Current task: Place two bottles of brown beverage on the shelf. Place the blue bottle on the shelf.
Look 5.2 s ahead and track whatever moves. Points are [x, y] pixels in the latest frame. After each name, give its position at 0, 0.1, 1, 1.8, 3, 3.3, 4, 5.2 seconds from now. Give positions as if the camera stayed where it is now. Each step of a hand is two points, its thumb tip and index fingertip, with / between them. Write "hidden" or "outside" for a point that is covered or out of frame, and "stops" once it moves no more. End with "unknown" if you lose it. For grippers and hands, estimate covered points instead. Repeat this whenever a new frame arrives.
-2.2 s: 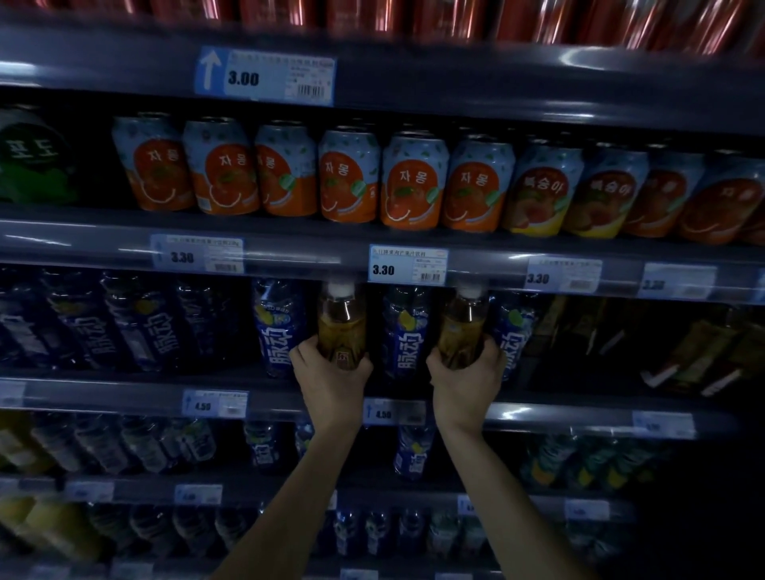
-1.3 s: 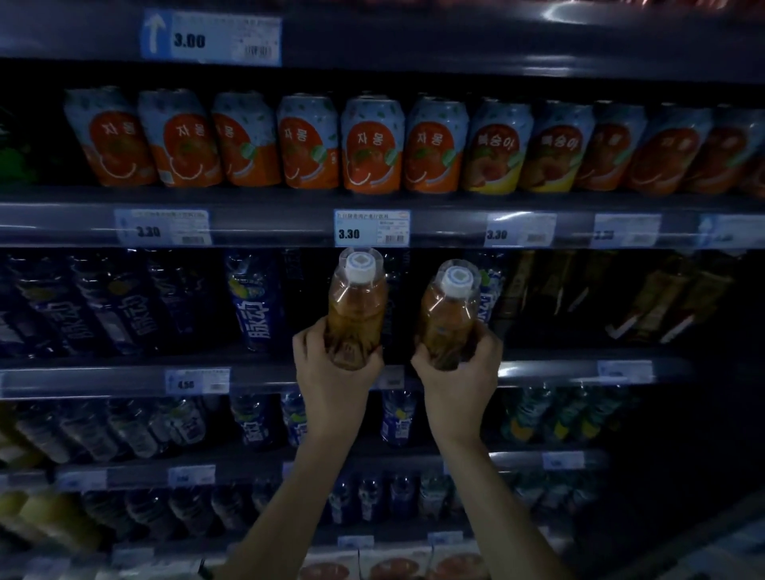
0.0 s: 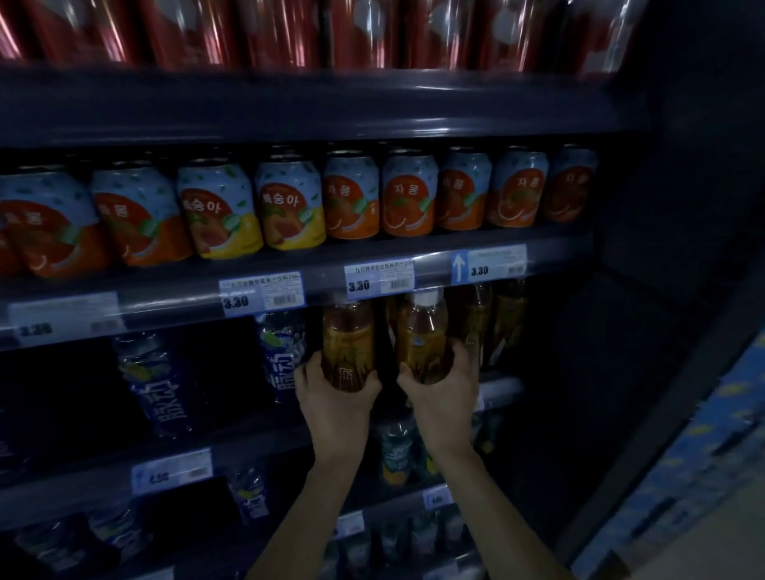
brown tea bottle with white cap: [348, 347] [347, 343] [358, 342] [366, 338] stops
blue bottle with yellow fruit label: outside outside outside outside outside outside outside [43, 403]
left hand: [375, 370]/[328, 349] [373, 364]/[331, 347] [382, 363]/[330, 348] [384, 360]/[339, 346] [273, 395]/[245, 378] [156, 431]/[125, 413] outside [43, 430]/[15, 411]
right hand: [398, 363]/[440, 334] [397, 358]/[437, 330] [392, 357]/[431, 329] [404, 354]/[440, 331] [314, 375]/[338, 354] [208, 406]/[236, 379] [127, 415]/[191, 377] [141, 409]/[200, 375]

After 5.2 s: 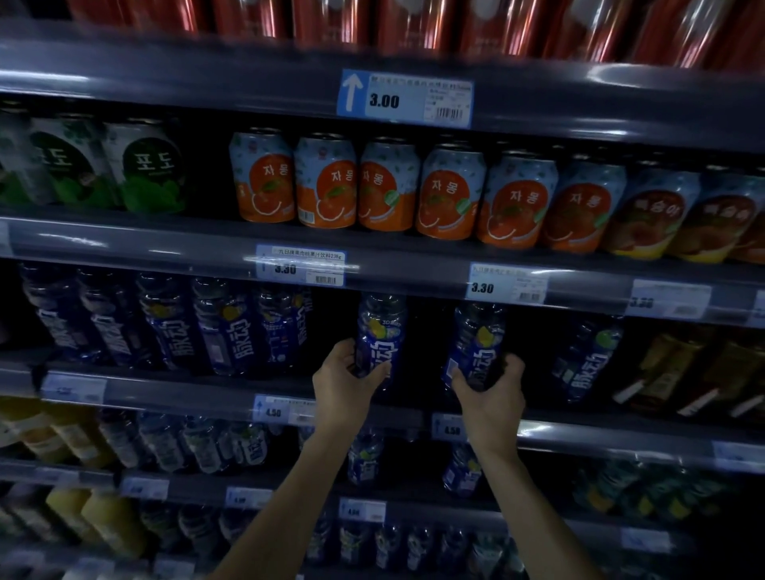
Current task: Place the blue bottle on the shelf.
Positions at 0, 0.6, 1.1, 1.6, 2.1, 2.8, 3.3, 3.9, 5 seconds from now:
blue bottle with yellow fruit label: [477, 349] [448, 346] stops
blue bottle with green lime label: [586, 360] [586, 360] [586, 360] [586, 360] [586, 355] [586, 355] [564, 359] [565, 401] [411, 500]
left hand: [385, 362]/[354, 340] [398, 363]/[367, 338] [396, 366]/[361, 342] [453, 396]/[433, 373] [508, 417]/[475, 386] [504, 418]/[474, 396] [496, 430]/[470, 403] [506, 467]/[474, 413] [368, 514]/[351, 482]
right hand: [453, 367]/[496, 351] [427, 365]/[468, 346] [428, 374]/[468, 348] [504, 380]/[531, 363] [557, 375]/[603, 361] [559, 368]/[596, 358] [544, 388]/[588, 363] [538, 438]/[586, 409] [394, 530]/[425, 505]

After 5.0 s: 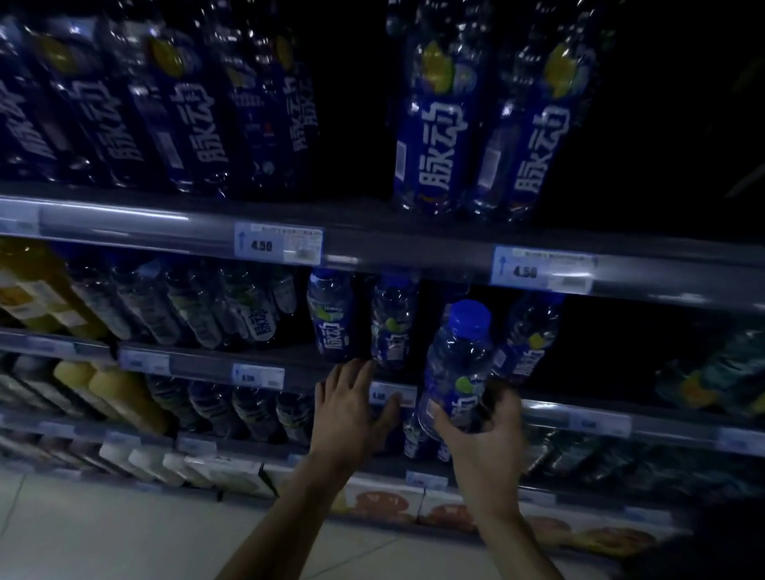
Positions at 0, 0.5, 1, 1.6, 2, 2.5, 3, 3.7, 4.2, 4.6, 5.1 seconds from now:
blue bottle with green lime label: [457, 371] [455, 346] [455, 323] [454, 320] [450, 318] [450, 318] [450, 318] [450, 318] [447, 316] [446, 316] [447, 322]
left hand: [397, 392]/[375, 359] [384, 390]/[367, 362] [383, 394]/[365, 369] [383, 393]/[365, 366] [361, 377]/[349, 354] [347, 336]/[311, 307] [347, 336]/[317, 309] [358, 345]/[325, 316] [391, 400]/[375, 371] stops
right hand: [432, 406]/[474, 380] [435, 368]/[472, 351] [435, 340]/[472, 330] [428, 342]/[471, 327] [444, 356]/[481, 339] [397, 350]/[422, 329] [377, 339]/[419, 323] [407, 345]/[430, 333] [423, 341]/[460, 327] [418, 342]/[460, 325] [424, 353]/[451, 328]

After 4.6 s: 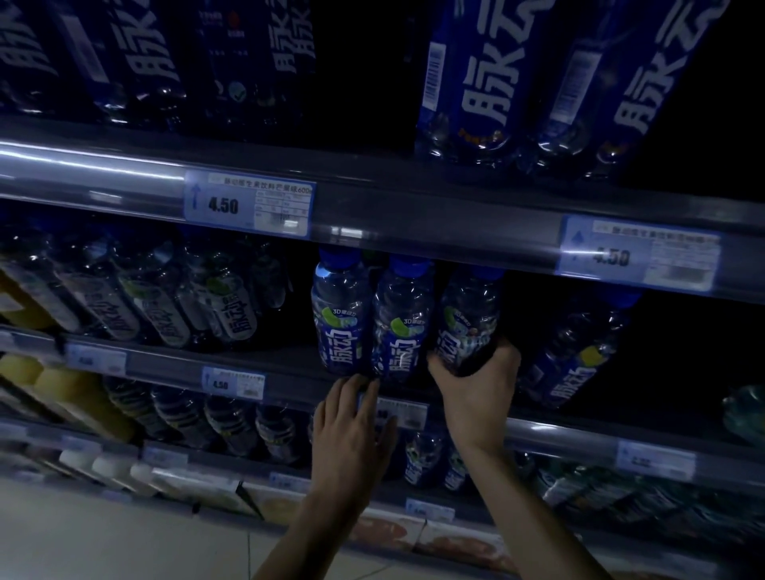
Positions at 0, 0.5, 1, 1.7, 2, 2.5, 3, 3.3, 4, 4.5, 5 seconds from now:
blue bottle with yellow fruit label: [577, 349] [577, 349] [577, 349] [577, 349] [577, 349] [581, 347] [606, 367] [663, 410] outside outside outside
left hand: [392, 422]/[372, 386] [398, 425]/[374, 386] [401, 423]/[375, 384] [494, 441]/[476, 399] [522, 431]/[501, 384] [522, 440]/[505, 400] [525, 431]/[499, 387] [549, 414]/[520, 366] [652, 290]/[602, 201] [639, 266]/[581, 168] [620, 274]/[575, 178]
right hand: [431, 351]/[484, 331] [438, 366]/[474, 335] [438, 367]/[471, 332] [560, 391]/[604, 376] [542, 376]/[606, 354] [543, 368]/[599, 353] [557, 389]/[609, 369] [596, 442]/[661, 409] outside outside outside

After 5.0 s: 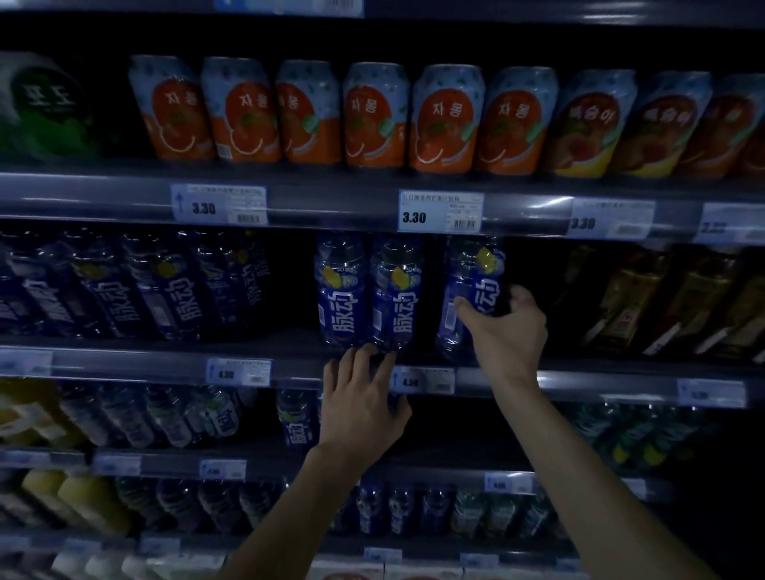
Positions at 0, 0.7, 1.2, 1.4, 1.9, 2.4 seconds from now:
blue bottle with yellow fruit label: [471, 297] [453, 291] stops
left hand: [403, 396]/[387, 351] [396, 400]/[383, 354] [386, 392]/[372, 350] [386, 392]/[372, 350] [387, 388]/[373, 346] [390, 377]/[370, 337]
right hand: [459, 297]/[496, 285] [434, 303]/[474, 285] [439, 313]/[476, 293] [438, 314]/[476, 294] [437, 317]/[474, 295] [433, 332]/[479, 302]

